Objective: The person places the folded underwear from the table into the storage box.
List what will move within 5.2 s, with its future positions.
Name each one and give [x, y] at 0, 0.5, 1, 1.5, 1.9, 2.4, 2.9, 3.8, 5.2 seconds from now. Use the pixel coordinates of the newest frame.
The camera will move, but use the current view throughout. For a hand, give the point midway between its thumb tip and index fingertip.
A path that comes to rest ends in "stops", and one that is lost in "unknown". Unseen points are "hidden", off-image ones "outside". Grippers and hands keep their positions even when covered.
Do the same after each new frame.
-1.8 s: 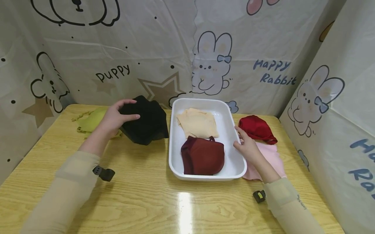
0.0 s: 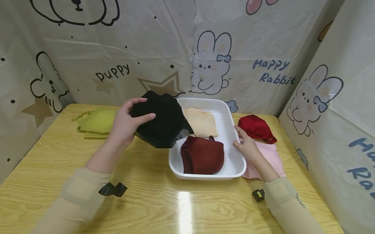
black folded underwear: [161, 120] [172, 122] [181, 127] [192, 135] [197, 141] [202, 147] [204, 150] [205, 153] [204, 153]
left hand: [152, 107] [161, 111] [169, 116] [181, 127] [187, 133] [195, 139] [196, 141] [197, 150] [195, 142]

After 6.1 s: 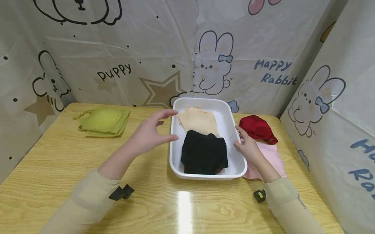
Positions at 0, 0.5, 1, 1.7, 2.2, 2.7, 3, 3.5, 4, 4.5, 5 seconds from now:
left hand: [178, 125] [166, 115] [151, 104] [129, 94] [122, 91] [114, 92] [110, 93] [105, 99] [101, 109] [100, 114] [101, 117]

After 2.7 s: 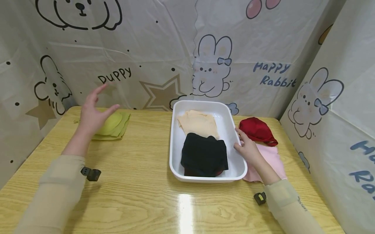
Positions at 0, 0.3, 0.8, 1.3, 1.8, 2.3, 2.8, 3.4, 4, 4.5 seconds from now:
yellow-green folded underwear: [108, 125] [108, 125] [108, 125] [108, 125] [108, 123] [110, 125] [110, 126] [111, 124] [115, 124] [117, 123]
left hand: [115, 95] [111, 97] [105, 102] [102, 112] [100, 117] [102, 120] [103, 121] [105, 119] [107, 117] [108, 113]

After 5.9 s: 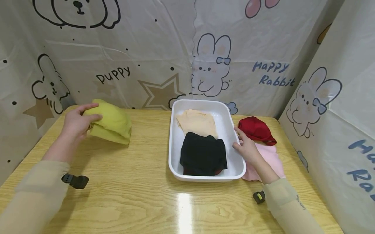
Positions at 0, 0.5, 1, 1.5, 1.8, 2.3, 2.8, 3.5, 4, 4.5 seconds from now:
yellow-green folded underwear: [109, 122] [112, 118] [117, 114] [124, 109] [130, 108] [144, 108] [159, 112] [174, 110] [184, 110] [190, 108]
left hand: [102, 108] [106, 105] [110, 102] [115, 98] [122, 97] [134, 98] [150, 103] [165, 101] [176, 102] [183, 99]

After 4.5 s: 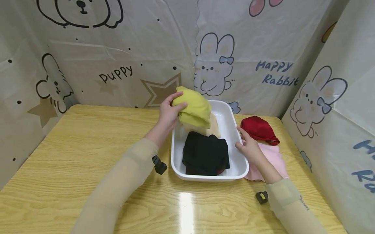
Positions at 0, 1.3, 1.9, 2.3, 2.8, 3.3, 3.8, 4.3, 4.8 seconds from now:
yellow-green folded underwear: [193, 107] [201, 118] [202, 120] stops
left hand: [185, 99] [195, 110] [194, 115] [193, 115] [193, 114] [194, 110] [195, 109] [192, 109] [186, 113]

